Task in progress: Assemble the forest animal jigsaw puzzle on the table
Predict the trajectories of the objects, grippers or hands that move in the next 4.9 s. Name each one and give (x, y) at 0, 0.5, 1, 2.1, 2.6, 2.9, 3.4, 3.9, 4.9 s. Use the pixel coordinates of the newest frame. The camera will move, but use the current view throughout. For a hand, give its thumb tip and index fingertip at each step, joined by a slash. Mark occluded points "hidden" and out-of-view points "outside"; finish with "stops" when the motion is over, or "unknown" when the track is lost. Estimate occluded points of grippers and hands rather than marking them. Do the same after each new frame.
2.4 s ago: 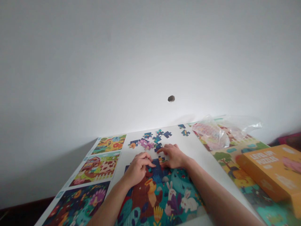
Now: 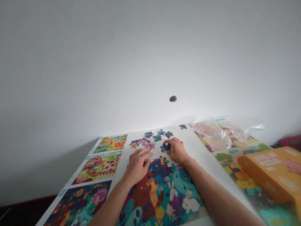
navy puzzle piece with green detail: (166, 148) (167, 150) (168, 154) (171, 151) (170, 151) (170, 151) (170, 151) (165, 154) (162, 155)
right hand: (169, 152)/(165, 143) (172, 150)/(164, 144) (170, 150)/(166, 146) (170, 155)/(168, 155) (170, 155)/(168, 155) (170, 155)/(167, 155) (170, 155)/(167, 155) (168, 154)/(167, 154) (165, 154)/(162, 151)

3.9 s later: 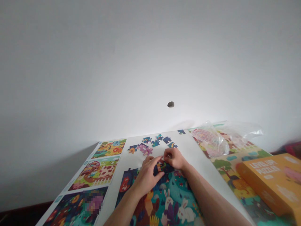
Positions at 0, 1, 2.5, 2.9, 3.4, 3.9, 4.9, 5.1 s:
navy puzzle piece with green detail: (163, 160) (159, 161) (162, 159) (161, 152) (160, 157) (157, 153) (149, 152) (148, 152)
teal and blue puzzle piece: (155, 143) (155, 143) (155, 143) (155, 143) (155, 143) (155, 143) (158, 147) (161, 150)
left hand: (161, 172)/(162, 157) (154, 159)/(155, 154) (158, 163)/(159, 156) (149, 162)/(148, 155) (150, 162)/(149, 156) (155, 165)/(157, 158) (150, 163)/(150, 157) (153, 164)/(155, 158)
right hand: (166, 160)/(165, 160) (162, 160)/(159, 156) (165, 157)/(165, 156) (166, 150)/(165, 149) (164, 154)/(163, 154) (168, 153)/(165, 145) (165, 155)/(159, 147) (164, 156)/(160, 148)

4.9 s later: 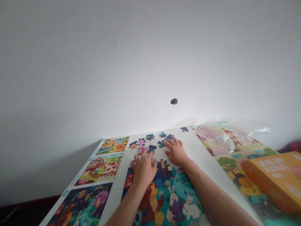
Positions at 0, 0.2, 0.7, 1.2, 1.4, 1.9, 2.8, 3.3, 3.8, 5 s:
teal and blue puzzle piece: (161, 144) (164, 147) (166, 150) (168, 158) (168, 159) (169, 162) (169, 163) (169, 164) (168, 162) (164, 150)
left hand: (153, 160)/(154, 154) (156, 161)/(158, 155) (158, 162)/(160, 154) (161, 163)/(164, 154) (161, 163)/(165, 156) (158, 161)/(165, 157) (158, 167)/(171, 170) (160, 167)/(171, 171) (160, 167)/(171, 172) (157, 159)/(158, 156)
right hand: (168, 152)/(162, 144) (167, 153)/(163, 145) (169, 153)/(165, 144) (171, 158)/(165, 156) (171, 157)/(166, 156) (173, 159)/(168, 160) (174, 159)/(169, 159) (174, 159)/(170, 159) (172, 158)/(167, 158) (167, 152)/(165, 144)

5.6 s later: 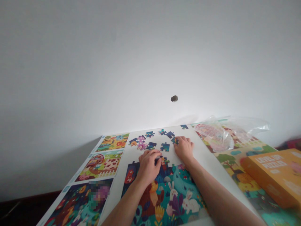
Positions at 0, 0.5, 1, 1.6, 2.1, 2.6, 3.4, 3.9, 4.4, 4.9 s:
dark blue puzzle edge piece: (184, 126) (184, 126) (184, 126) (184, 126) (184, 126) (184, 126) (185, 128) (185, 137) (180, 141) (169, 156)
right hand: (176, 144)/(176, 138) (176, 144)/(175, 139) (177, 144)/(175, 136) (176, 141)/(173, 138) (177, 142)/(176, 138) (185, 140)/(185, 137) (185, 135)/(184, 130) (187, 141)/(185, 136) (181, 139)/(180, 141) (168, 157)/(168, 155)

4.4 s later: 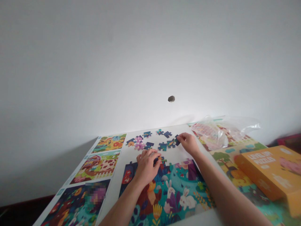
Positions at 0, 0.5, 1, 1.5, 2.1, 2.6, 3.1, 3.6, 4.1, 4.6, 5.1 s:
dark blue puzzle edge piece: (177, 140) (167, 156) stops
left hand: (158, 160)/(161, 157) (158, 160)/(161, 157) (160, 162)/(163, 161) (160, 162)/(164, 161) (160, 162)/(164, 162) (160, 162)/(163, 164) (162, 164)/(168, 166) (161, 163)/(166, 166) (159, 161)/(162, 162) (164, 167)/(165, 170) (168, 174)/(168, 175)
right hand: (178, 139)/(178, 141) (165, 156)/(165, 155) (164, 155)/(164, 156) (165, 155)/(165, 157) (166, 156)/(165, 156) (167, 157)/(165, 156) (167, 157)/(166, 155) (167, 158)/(166, 155) (167, 157)/(166, 155) stops

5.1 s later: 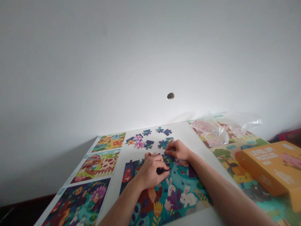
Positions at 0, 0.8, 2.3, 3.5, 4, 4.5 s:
dark blue puzzle edge piece: (166, 155) (170, 153) hidden (184, 137) stops
left hand: (168, 172)/(168, 173) (169, 171)/(168, 172) (155, 156)/(155, 150) (150, 156)/(151, 148) stops
right hand: (167, 153)/(167, 154) (166, 151)/(167, 151) (170, 143)/(167, 141) (170, 149)/(165, 141) stops

